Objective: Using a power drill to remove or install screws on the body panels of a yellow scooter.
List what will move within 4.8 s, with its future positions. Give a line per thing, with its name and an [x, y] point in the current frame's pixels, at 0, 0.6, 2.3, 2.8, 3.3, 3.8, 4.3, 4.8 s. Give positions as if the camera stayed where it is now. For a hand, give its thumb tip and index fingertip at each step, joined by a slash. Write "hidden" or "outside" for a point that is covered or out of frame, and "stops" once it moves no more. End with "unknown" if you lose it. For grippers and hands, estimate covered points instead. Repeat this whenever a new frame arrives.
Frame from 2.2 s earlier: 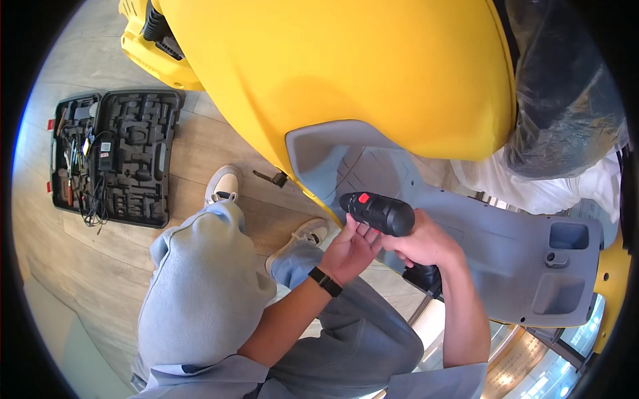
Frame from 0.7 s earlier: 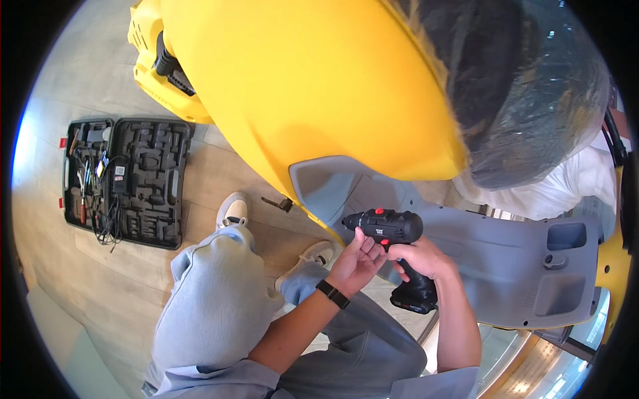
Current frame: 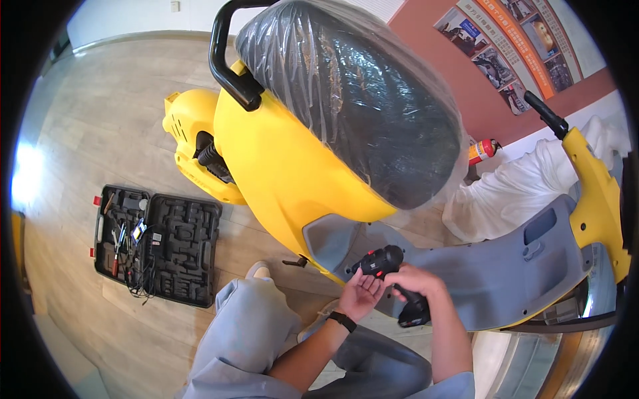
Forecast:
black and red cordless drill: [385, 266] [411, 328] [419, 347] [471, 338] [482, 336] [477, 352] [421, 312] [404, 285]
left hand: [358, 270]/[369, 271] [394, 254]/[406, 261] [466, 327]/[463, 315] [509, 324]/[505, 311] [515, 312]/[507, 314] [500, 291]/[496, 307] [381, 284]/[397, 283] [364, 276]/[375, 270]
right hand: [389, 283]/[389, 284] [390, 342]/[392, 328] [371, 352]/[385, 345] [444, 328]/[436, 316] [459, 332]/[453, 318] [450, 333]/[454, 329] [417, 326]/[417, 321] [405, 301]/[401, 297]

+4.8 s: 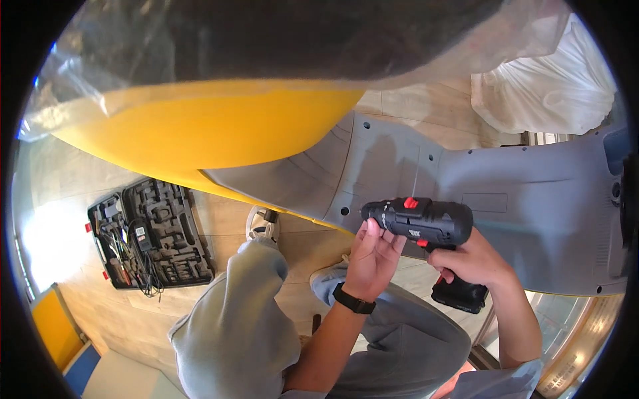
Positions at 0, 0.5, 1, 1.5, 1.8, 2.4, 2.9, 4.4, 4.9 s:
black and red cordless drill: [431, 227] [410, 214] [405, 214] [380, 192] [385, 201] [381, 190] [386, 200] [383, 199] [380, 198]
left hand: [367, 218]/[385, 202] [352, 216]/[367, 219] [351, 221]/[366, 212] [337, 215]/[357, 205] [347, 221]/[372, 215] [330, 202]/[353, 205] [357, 218]/[388, 206] stops
right hand: [434, 260]/[428, 250] [418, 244]/[419, 243] [410, 243]/[412, 243] [398, 224]/[409, 225] [400, 228]/[411, 232] [396, 229]/[405, 235] [397, 235]/[407, 240] [399, 232]/[410, 236] [398, 232]/[409, 234]

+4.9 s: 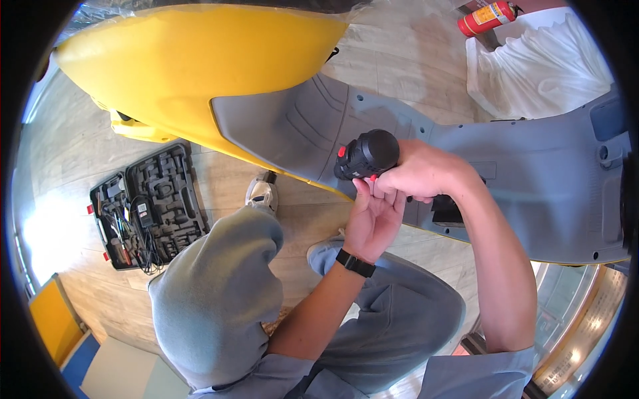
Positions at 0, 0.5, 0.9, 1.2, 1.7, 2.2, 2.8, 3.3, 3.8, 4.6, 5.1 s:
black and red cordless drill: [370, 158] [373, 157] [377, 158] [382, 152] [496, 299] [473, 319] [472, 313] [478, 312] [477, 290] [422, 255] [453, 267]
left hand: [352, 181]/[376, 171] [354, 179]/[374, 174] [357, 176]/[382, 171] [356, 164]/[383, 165] [498, 231]/[498, 227] [495, 281]/[501, 270] [431, 162]/[496, 198] [497, 253]/[503, 245] [421, 169]/[434, 190] [459, 238]/[445, 216] [478, 281]/[475, 239]
right hand: [388, 189]/[399, 193] [387, 190]/[391, 192] [390, 185]/[394, 189] [399, 187]/[397, 192] [463, 328]/[450, 288] [411, 329]/[416, 317] [449, 343]/[453, 318] [434, 341]/[434, 309] [454, 337]/[443, 286] [390, 259]/[387, 249] [464, 305]/[450, 261]

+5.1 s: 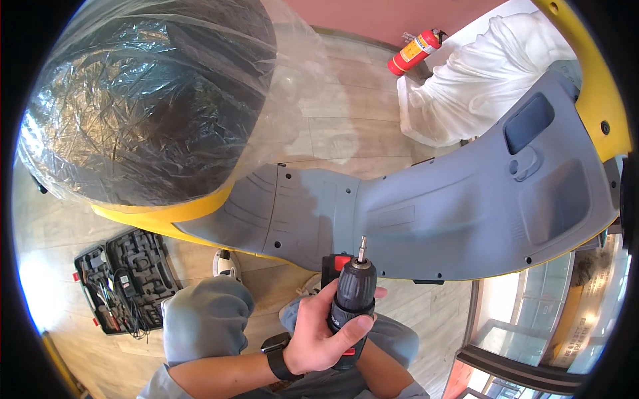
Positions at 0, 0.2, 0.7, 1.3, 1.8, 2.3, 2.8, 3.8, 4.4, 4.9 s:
black and red cordless drill: [351, 309] [352, 310] [352, 310] [346, 306] [352, 301] [403, 311] [481, 363] [481, 363] hidden hidden
left hand: [369, 317]/[371, 285] [370, 320]/[374, 287] [369, 320]/[373, 289] [362, 309]/[363, 282] [363, 308]/[362, 275] [294, 249]/[312, 263] [278, 240]/[277, 282] [284, 240]/[273, 256] [352, 380]/[320, 376] outside
right hand: [366, 335]/[360, 303] [393, 348]/[386, 321] [456, 378]/[450, 361] [406, 358]/[394, 320] [370, 328]/[345, 309] [411, 349]/[371, 322] [442, 349]/[474, 345] [315, 300]/[322, 293] [329, 322]/[336, 320] [331, 327]/[338, 327]

